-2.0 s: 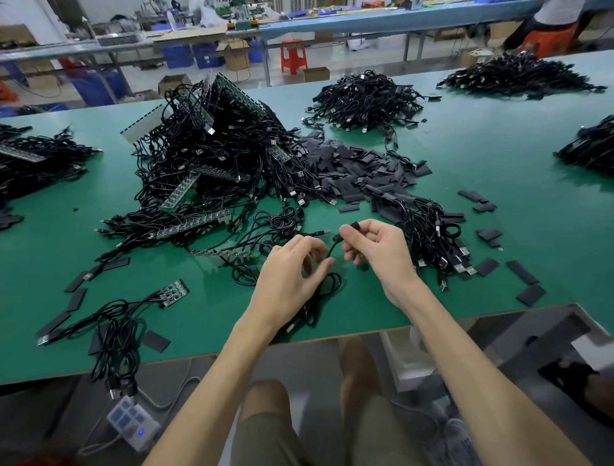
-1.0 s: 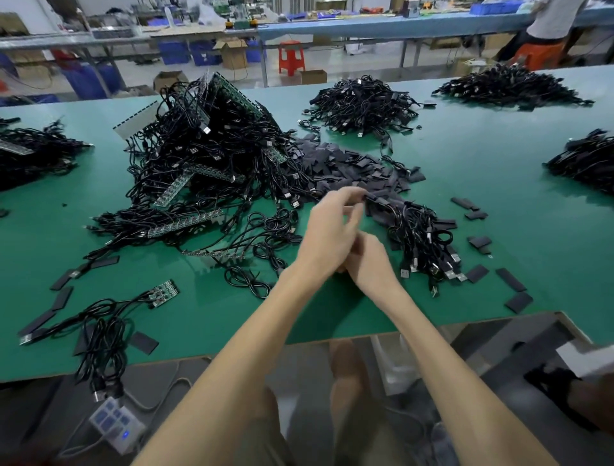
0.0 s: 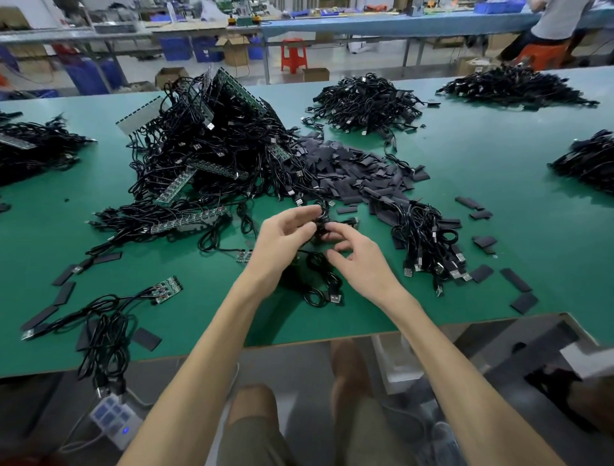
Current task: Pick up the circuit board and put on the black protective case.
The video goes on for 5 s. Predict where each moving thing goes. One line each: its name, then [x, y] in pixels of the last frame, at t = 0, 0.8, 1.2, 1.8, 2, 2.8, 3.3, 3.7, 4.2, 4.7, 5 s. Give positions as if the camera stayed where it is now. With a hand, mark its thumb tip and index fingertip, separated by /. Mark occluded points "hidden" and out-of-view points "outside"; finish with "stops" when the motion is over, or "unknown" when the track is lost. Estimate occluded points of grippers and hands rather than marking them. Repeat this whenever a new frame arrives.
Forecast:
circuit board strip with black cables: [299, 258] [298, 252] [298, 255] [298, 256] [298, 256] [285, 255] [278, 249] [246, 249] [224, 247] stops
black USB cable with small circuit board: hidden hidden hidden hidden hidden [343, 226] [346, 226] [353, 232] [348, 238] [348, 231] [333, 230]
flat black protective case: hidden hidden hidden hidden hidden hidden [322, 239] [322, 239] [322, 239] [322, 239] [299, 255]
left hand: [310, 227]/[319, 210] [294, 243]/[292, 240] [300, 249]/[295, 245] [304, 255]/[298, 252] [305, 253]/[297, 253] [287, 246]/[281, 247] [262, 249]/[269, 239] [293, 252]/[303, 239] [261, 249]/[256, 240] [313, 258]/[313, 248] [306, 259]/[301, 248]
right hand: [326, 252]/[323, 223] [324, 248]/[340, 227] [321, 250]/[323, 248] [316, 258]/[321, 255] [316, 256]/[324, 257] [368, 218]/[364, 222] [398, 216]/[392, 221] [394, 215]/[390, 217] [377, 217]/[376, 222] [348, 227]/[341, 222] [329, 244]/[323, 229]

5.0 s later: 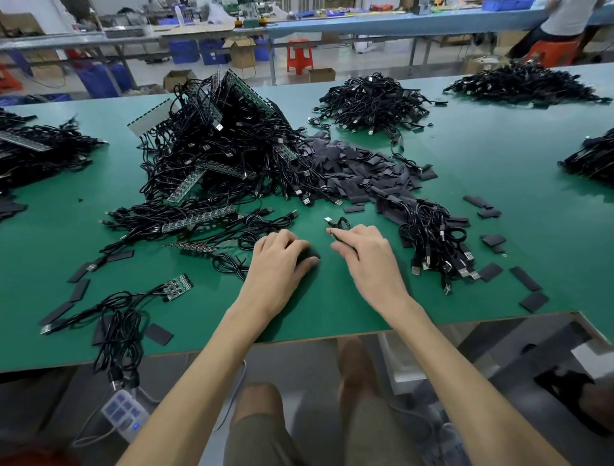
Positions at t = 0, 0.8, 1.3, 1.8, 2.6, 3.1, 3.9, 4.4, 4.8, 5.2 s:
black USB cable with small circuit board: [341, 229] [337, 241] [339, 244] [336, 243] [337, 247] stops
left hand: [314, 257]/[308, 246] [306, 249]/[303, 249] [315, 253]/[313, 244] [308, 254]/[307, 238] [300, 255]/[305, 246] [304, 256]/[305, 255] stops
right hand: [337, 242]/[331, 228] [328, 249]/[324, 255] [325, 250]/[331, 261] [323, 252]/[335, 247] [329, 244]/[334, 255] [331, 245]/[338, 260] [330, 244]/[337, 259] [337, 239]/[341, 254] stops

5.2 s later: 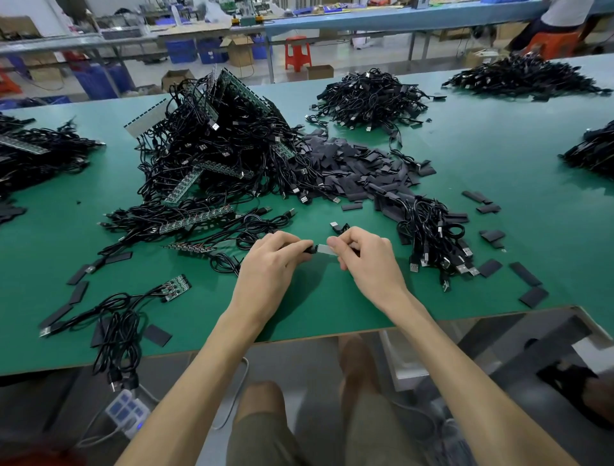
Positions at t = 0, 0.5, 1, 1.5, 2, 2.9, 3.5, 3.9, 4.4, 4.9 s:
right hand: [331, 237]/[338, 255] [327, 242]/[336, 258] [326, 241]/[336, 257] [325, 243]/[335, 260] [321, 249]/[324, 249] [320, 257]/[321, 258] [321, 255]/[327, 259] [322, 257]/[327, 260] [319, 260]/[326, 263] [326, 249]/[328, 252]

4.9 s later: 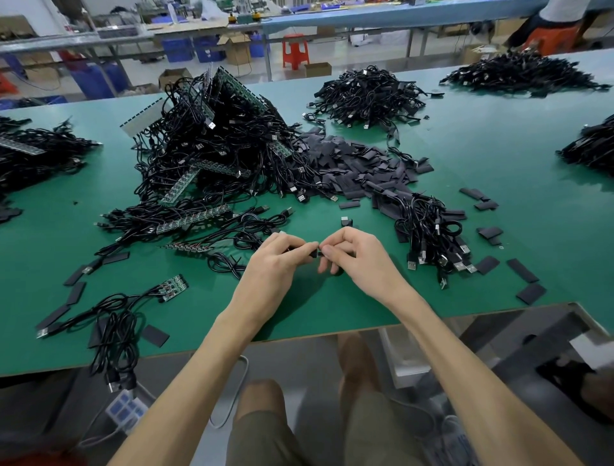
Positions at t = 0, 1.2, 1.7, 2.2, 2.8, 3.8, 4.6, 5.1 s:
circuit board strip with black cables: [224, 242] [224, 242] [224, 242] [224, 242] [224, 242] [224, 242] [232, 241] [284, 247]
black USB cable with small circuit board: [339, 249] [335, 248] [336, 249] [338, 244] [338, 253] [366, 232] hidden hidden
flat black protective case: [313, 253] [314, 247] [313, 250] [317, 242] hidden [354, 250] hidden hidden
left hand: [296, 260]/[311, 243] [299, 248]/[302, 237] [298, 247]/[298, 247] [303, 241]/[299, 240] [317, 251]/[301, 273] [378, 189]/[384, 204] [256, 227]/[247, 220] [320, 249]/[325, 236]
right hand: [324, 248]/[326, 251] [331, 243]/[328, 245] [330, 246]/[325, 247] [344, 234]/[346, 225] [345, 249]/[348, 230] [354, 231]/[348, 228] [355, 228]/[350, 222] [349, 229]/[348, 222]

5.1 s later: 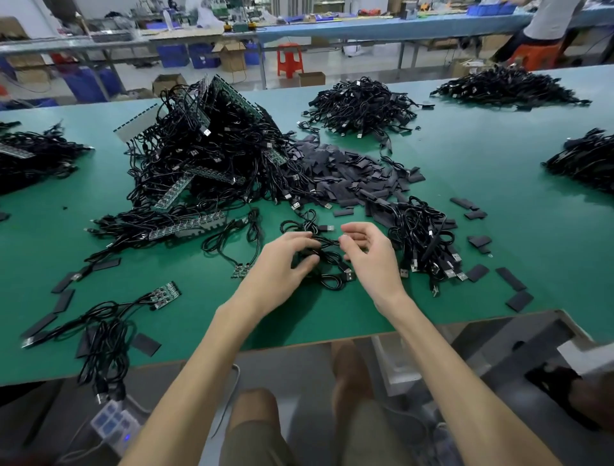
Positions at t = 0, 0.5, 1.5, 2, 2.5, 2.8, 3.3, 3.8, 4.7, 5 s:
circuit board strip with black cables: [278, 255] [278, 262] [284, 264] [285, 264] [292, 255] [276, 255] [278, 255] [281, 262] [276, 264] [269, 264]
black USB cable with small circuit board: hidden hidden hidden hidden hidden [343, 235] [345, 237] [339, 253] [342, 255] [343, 257]
left hand: [315, 256]/[319, 243] [286, 279]/[284, 254] [291, 273]/[288, 270] [294, 274]/[287, 272] [296, 256]/[292, 259] [268, 254]/[269, 256] [275, 255]/[266, 254] [274, 264]/[291, 253] [272, 253]/[271, 235] [319, 276]/[318, 269]
right hand: [343, 236]/[342, 230] [336, 243]/[333, 228] [302, 270]/[308, 270] [305, 272]/[315, 274] [309, 258]/[317, 263] [372, 225]/[367, 229] [382, 220]/[375, 226] [362, 225]/[356, 227] [384, 221]/[371, 226] [377, 218]/[364, 223]

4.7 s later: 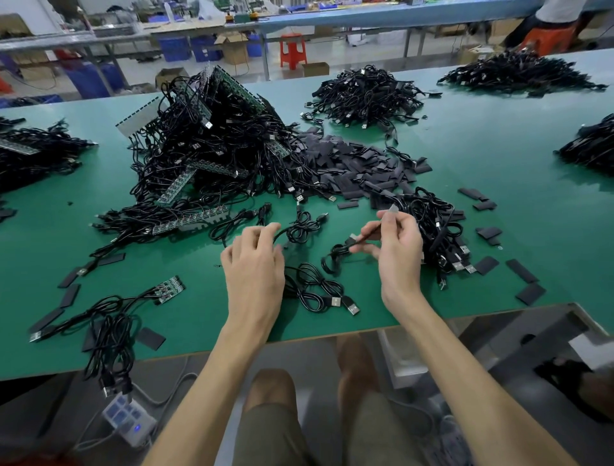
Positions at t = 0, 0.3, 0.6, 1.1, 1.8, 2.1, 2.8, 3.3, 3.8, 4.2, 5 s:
circuit board strip with black cables: [280, 258] [272, 257] [249, 250] [221, 238] stops
black USB cable with small circuit board: [347, 248] [348, 250] [347, 256] [334, 258] [309, 263] [301, 266] [301, 267] stops
flat black protective case: [347, 205] [347, 205] [347, 205] [347, 205] [347, 205] [344, 205] [338, 215] [333, 224] [332, 232] [328, 230] [328, 235]
left hand: [276, 247]/[275, 229] [324, 269]/[323, 262] [271, 262]/[284, 244] [337, 232]/[343, 227] [299, 234]/[309, 235] [291, 233]/[300, 233] [293, 234]/[300, 235] [296, 234]/[301, 234] [297, 233]/[302, 238] [296, 233]/[304, 237] [298, 238]/[310, 246]
right hand: [390, 213]/[376, 218] [383, 210]/[370, 215] [368, 215]/[362, 216] [335, 233]/[339, 234] [347, 222]/[353, 197] [342, 223]/[351, 202] [339, 226]/[345, 225] [334, 220]/[340, 222] [327, 232]/[334, 233] [323, 236]/[327, 227] [323, 238]/[320, 235]

